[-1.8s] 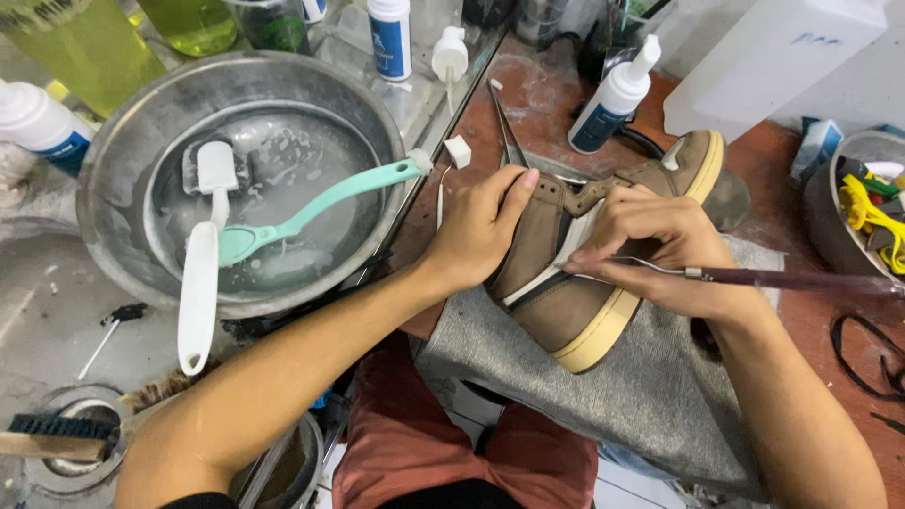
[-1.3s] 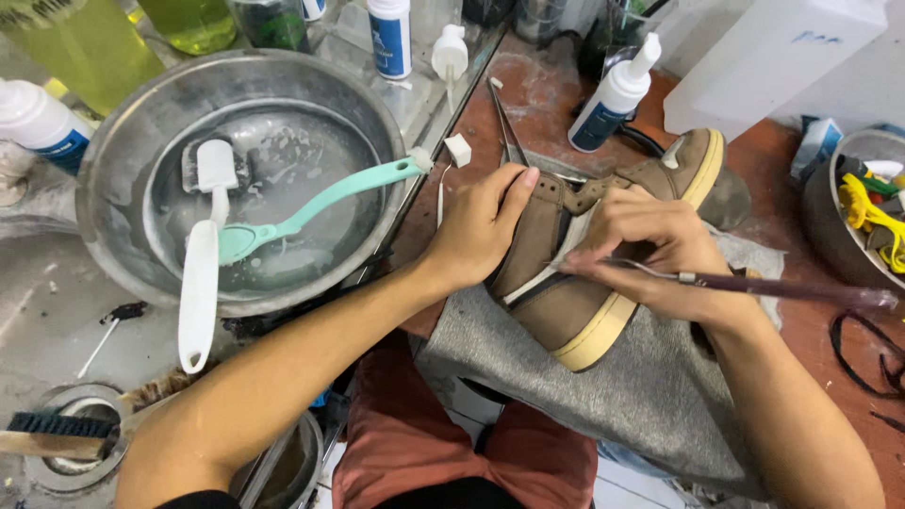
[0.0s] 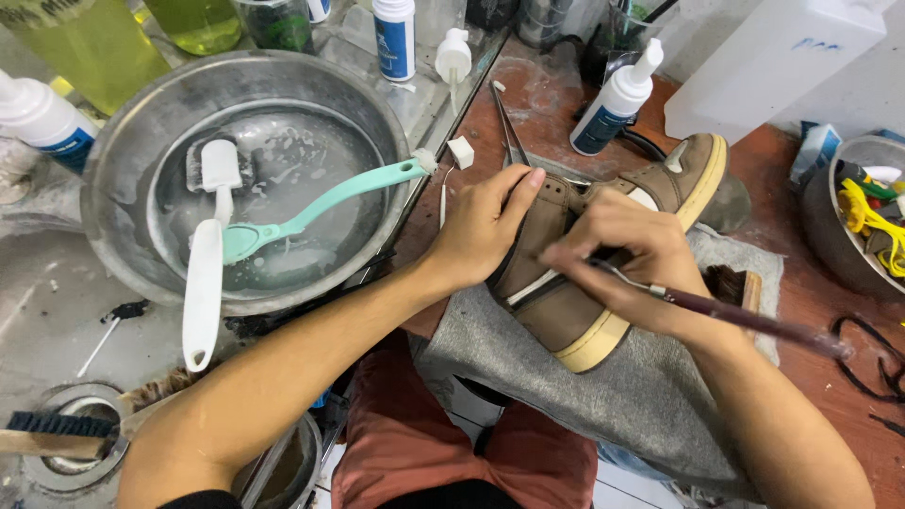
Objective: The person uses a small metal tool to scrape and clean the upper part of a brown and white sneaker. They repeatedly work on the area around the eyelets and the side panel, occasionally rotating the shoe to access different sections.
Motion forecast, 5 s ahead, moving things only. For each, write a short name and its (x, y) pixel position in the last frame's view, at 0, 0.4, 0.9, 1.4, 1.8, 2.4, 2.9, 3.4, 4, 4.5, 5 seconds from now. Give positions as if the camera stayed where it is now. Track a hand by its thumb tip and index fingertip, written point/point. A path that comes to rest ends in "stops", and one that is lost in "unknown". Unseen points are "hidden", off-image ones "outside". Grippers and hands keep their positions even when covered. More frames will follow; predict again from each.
metal palette knife with dark red handle: (693, 303) (675, 323) (677, 327) (675, 330) (694, 310) (688, 323) (690, 322) (688, 331) (702, 327) (711, 322) (719, 317)
right hand: (542, 258)/(563, 269) (533, 272)/(547, 282) (543, 270)/(551, 277) (541, 263)/(559, 272) (550, 255)/(572, 269) (554, 258)/(568, 264) (555, 255)/(572, 266) (555, 266)/(573, 275) (559, 285)/(570, 295) (561, 274)/(591, 290) (566, 269)/(594, 283)

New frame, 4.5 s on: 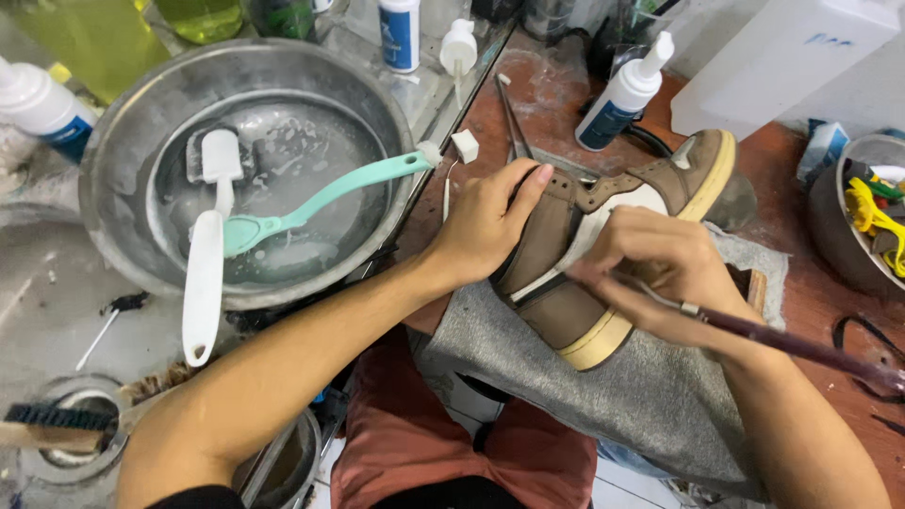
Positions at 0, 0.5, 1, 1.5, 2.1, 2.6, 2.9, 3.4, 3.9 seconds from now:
metal palette knife with dark red handle: (724, 321) (731, 316) (720, 319) (706, 321) (671, 335) (678, 327) (710, 312) (761, 264) (759, 266)
left hand: (545, 175)/(540, 196) (542, 176)/(539, 190) (545, 176)/(538, 194) (546, 176)/(540, 195) (542, 172)/(542, 187) (546, 176)/(545, 190) (548, 173)/(545, 191) (569, 267)/(573, 192) (568, 187)/(572, 200)
right hand: (570, 271)/(600, 286) (575, 266)/(603, 280) (570, 260)/(587, 273) (564, 258)/(575, 263) (546, 264)/(557, 276) (548, 261)/(563, 269) (558, 269)/(558, 279) (639, 182)/(665, 184) (632, 185)/(659, 188)

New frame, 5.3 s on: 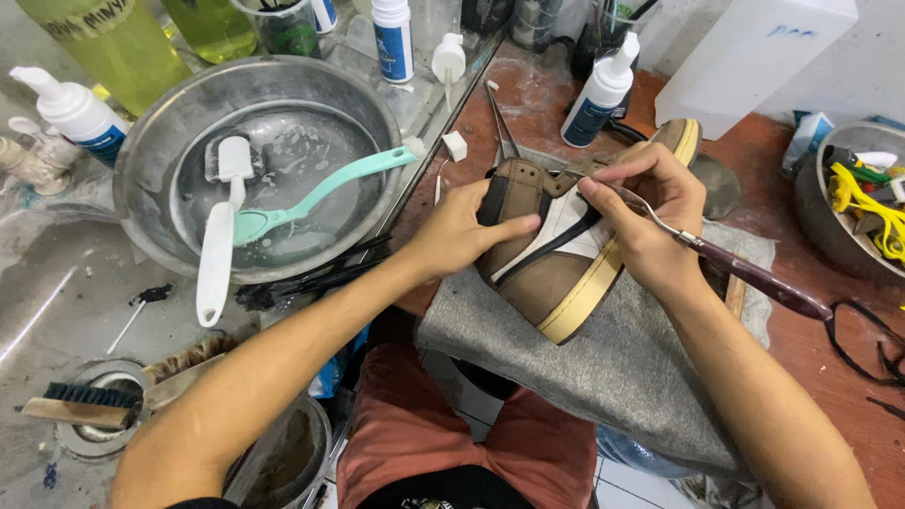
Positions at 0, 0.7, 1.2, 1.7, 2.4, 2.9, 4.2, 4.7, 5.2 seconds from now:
brown and white high-top sneaker: (577, 238) (571, 238) (570, 238) (568, 238) (590, 232) (560, 210) (556, 217) (553, 220) (547, 223)
metal palette knife with dark red handle: (703, 247) (695, 248) (687, 251) (684, 252) (756, 206) (719, 271) (695, 272) (693, 277) (681, 284)
left hand: (545, 219)/(534, 206) (520, 263)/(530, 212) (523, 199)/(525, 210) (535, 186)/(527, 220) (527, 189)/(551, 185) (489, 165)/(523, 175) (517, 186)/(528, 190) (527, 223)/(533, 196) (531, 170)/(514, 194)
right hand: (584, 179)/(605, 176) (581, 186)/(603, 181) (570, 186)/(589, 182) (568, 188)/(587, 183) (636, 140)/(655, 143) (694, 170)/(657, 137) (677, 170)/(617, 155) (673, 178)/(613, 165) (655, 186)/(596, 178)

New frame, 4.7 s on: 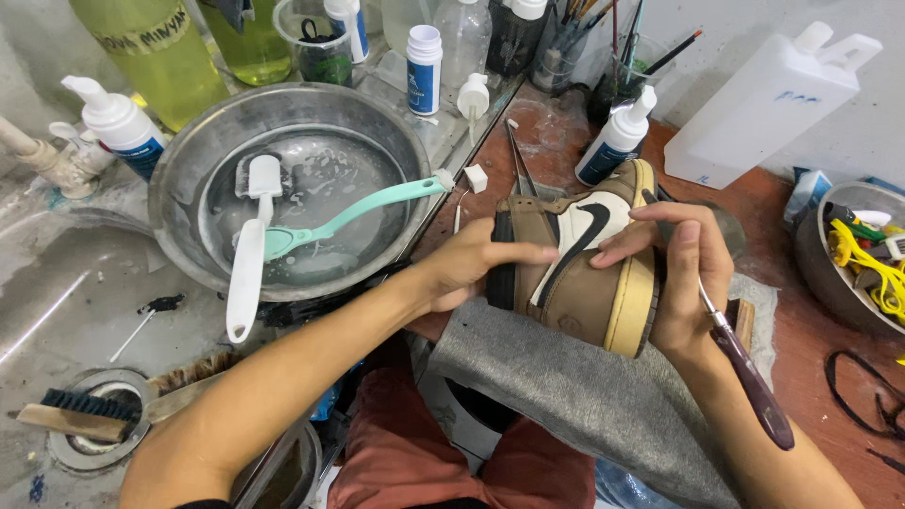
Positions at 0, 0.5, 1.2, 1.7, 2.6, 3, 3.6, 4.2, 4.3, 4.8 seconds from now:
metal palette knife with dark red handle: (721, 322) (709, 328) (707, 333) (703, 335) (704, 334) (704, 332) (694, 336) (704, 330) (708, 331) (698, 334)
left hand: (561, 259)/(562, 233) (566, 209)/(539, 229) (552, 242)/(550, 216) (553, 247)/(555, 226) (550, 282)/(559, 233) (540, 223)/(543, 233) (529, 212)/(530, 211) (534, 303)/(552, 238) (544, 288)/(554, 237) (557, 279)/(556, 235)
right hand: (705, 228)/(643, 210) (687, 234)/(627, 221) (685, 240)/(624, 231) (679, 244)/(619, 232) (683, 241)/(620, 232) (684, 238)/(621, 229) (666, 244)/(610, 235) (684, 240)/(625, 233) (686, 238)/(626, 231) (675, 247)/(617, 240)

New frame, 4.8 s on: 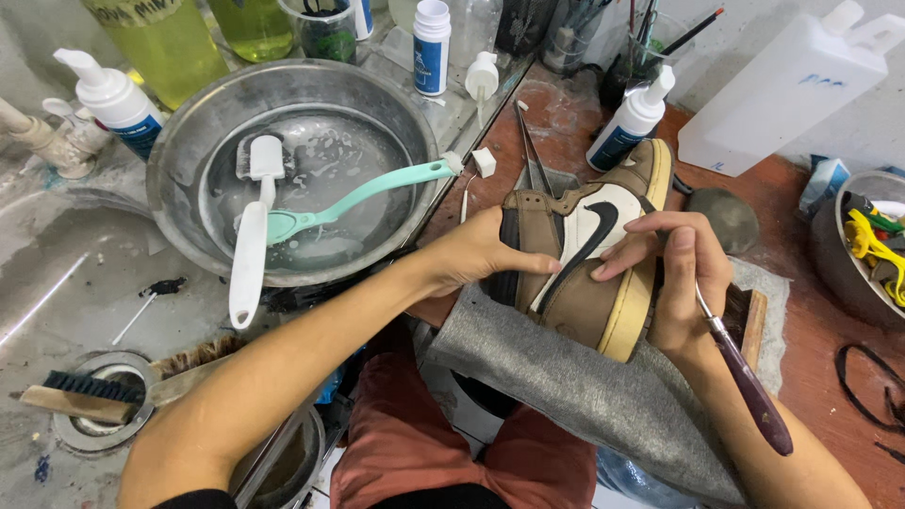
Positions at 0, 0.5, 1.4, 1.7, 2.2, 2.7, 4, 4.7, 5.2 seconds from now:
metal palette knife with dark red handle: (717, 327) (729, 316) (698, 302) (700, 298) (662, 335) (646, 348) (647, 361) stops
left hand: (569, 267)/(569, 222) (556, 188)/(568, 197) (559, 221)/(567, 209) (559, 249)/(565, 214) (542, 202)/(517, 247) (543, 201)/(517, 242) (544, 204)/(524, 242) (544, 199)/(521, 240) (542, 203)/(529, 234)
right hand: (697, 235)/(633, 228) (707, 222)/(642, 211) (654, 209)/(604, 205) (620, 217)/(619, 197) (542, 285)/(548, 274) (539, 280)/(547, 279) (535, 300)/(552, 311) stops

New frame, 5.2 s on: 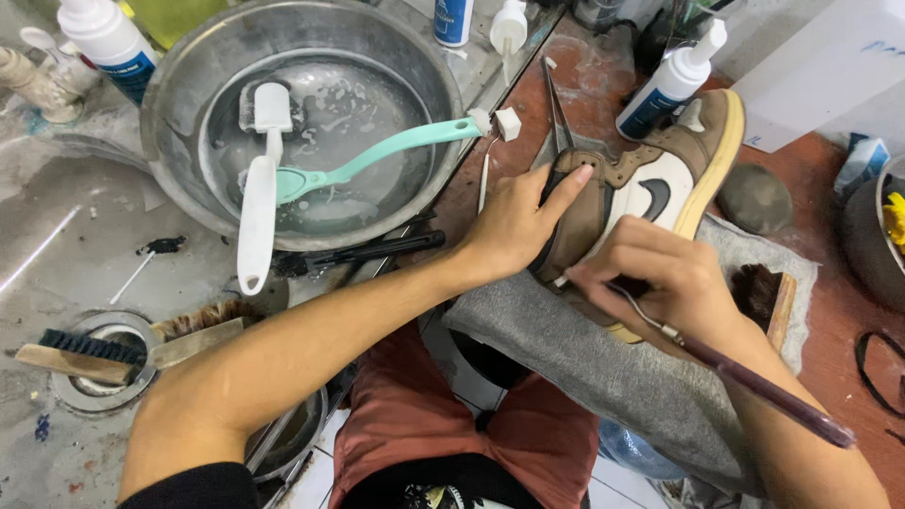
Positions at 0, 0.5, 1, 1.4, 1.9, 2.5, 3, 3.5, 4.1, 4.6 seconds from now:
metal palette knife with dark red handle: (693, 346) (683, 352) (690, 347) (680, 353) (681, 339) (698, 338) (697, 340) (696, 343) (664, 375) (670, 383)
left hand: (583, 169)/(560, 203) (580, 167)/(549, 206) (582, 168)/(544, 211) (583, 169)/(545, 212) (579, 170)/(545, 212) (579, 170)/(545, 212) (582, 169)/(543, 213) (580, 173)/(539, 216) (571, 171)/(547, 208) (575, 171)/(546, 216)
right hand: (572, 273)/(584, 288) (567, 280)/(579, 296) (575, 280)/(589, 295) (577, 263)/(591, 279) (574, 261)/(585, 278) (574, 269)/(591, 284) (578, 263)/(592, 282) (581, 264)/(599, 278) (582, 275)/(607, 287) (576, 294)/(593, 304)

